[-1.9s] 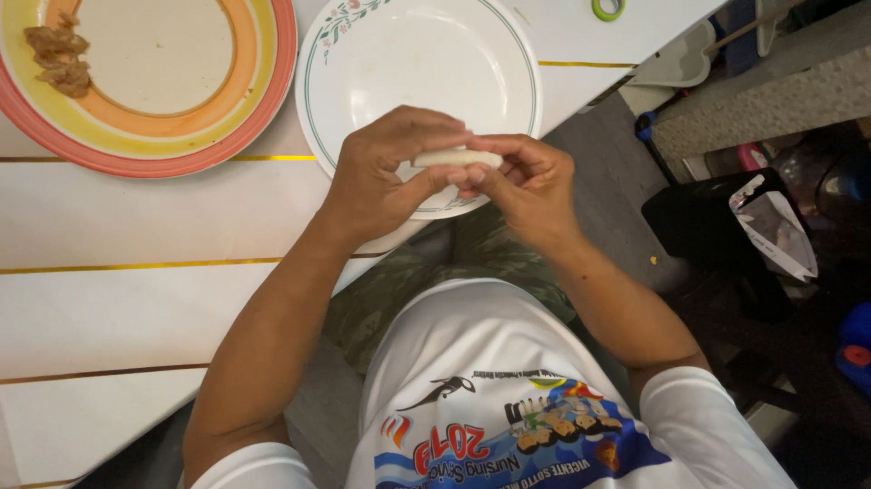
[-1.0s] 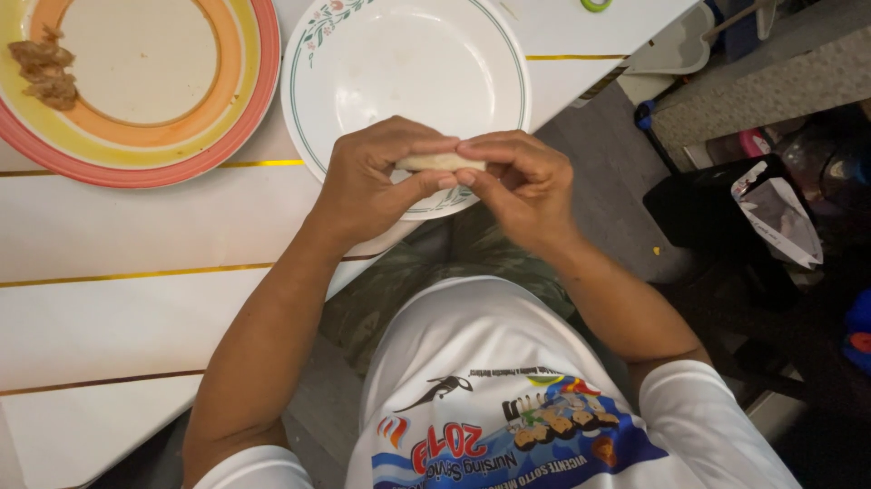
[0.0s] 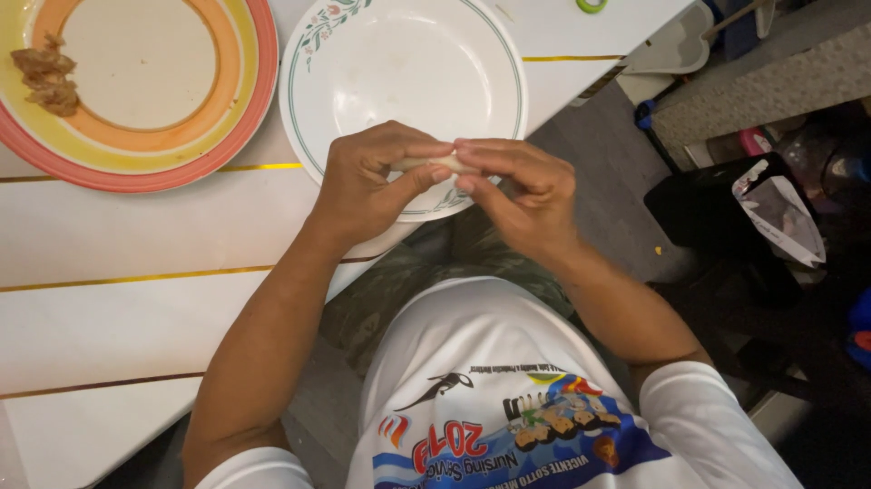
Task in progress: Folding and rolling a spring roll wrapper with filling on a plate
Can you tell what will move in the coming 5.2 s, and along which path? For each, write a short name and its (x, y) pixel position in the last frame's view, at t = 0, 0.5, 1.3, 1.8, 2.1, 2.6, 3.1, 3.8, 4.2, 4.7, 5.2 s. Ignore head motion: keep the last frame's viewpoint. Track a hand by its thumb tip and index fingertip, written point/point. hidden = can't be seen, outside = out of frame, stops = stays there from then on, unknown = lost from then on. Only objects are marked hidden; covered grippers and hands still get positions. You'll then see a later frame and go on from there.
rolled white spring roll: (435, 162) (431, 165) (436, 171) (440, 179) (436, 175) (416, 153) (399, 147) (424, 157) stops
left hand: (446, 170)/(451, 146) (445, 173)/(450, 151) (446, 181)/(450, 160) (452, 209)/(450, 156) (457, 216)/(453, 179) (441, 171)/(425, 146) (419, 148)/(391, 149) (440, 171)/(432, 150) (442, 170)/(434, 139) (440, 168)/(443, 142) (442, 168)/(444, 138)
right hand: (456, 180)/(461, 153) (457, 176)/(463, 156) (455, 177)/(459, 155) (465, 168)/(454, 172) (463, 172)/(439, 171) (436, 196)/(453, 150) (412, 174)/(420, 152) (442, 174)/(440, 137) (441, 165)/(444, 140) (450, 164)/(449, 146) (446, 166)/(448, 147)

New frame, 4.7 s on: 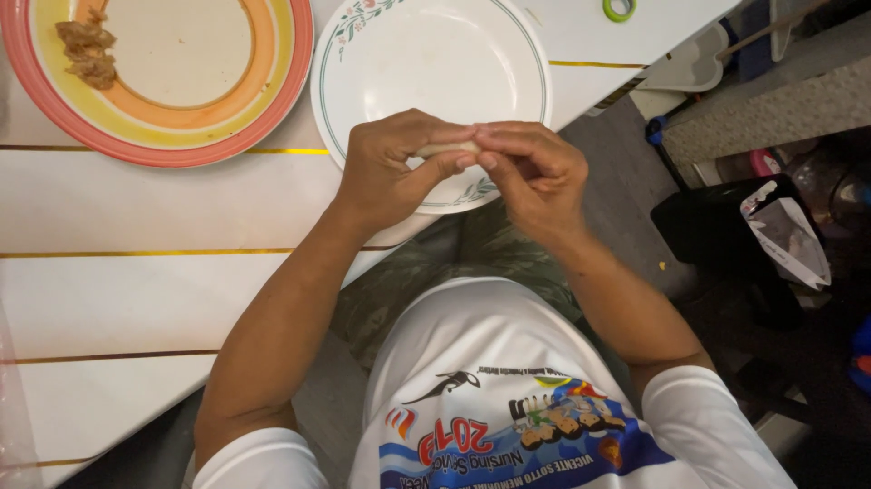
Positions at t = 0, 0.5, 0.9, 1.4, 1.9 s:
left hand: (471, 156)/(477, 131) (474, 156)/(479, 126) (472, 157)/(478, 132) (468, 157)/(475, 137) (473, 160)/(474, 107)
right hand: (480, 154)/(480, 136) (475, 156)/(479, 137) (475, 172)/(491, 108) (473, 163)/(486, 113) (470, 175)/(489, 125)

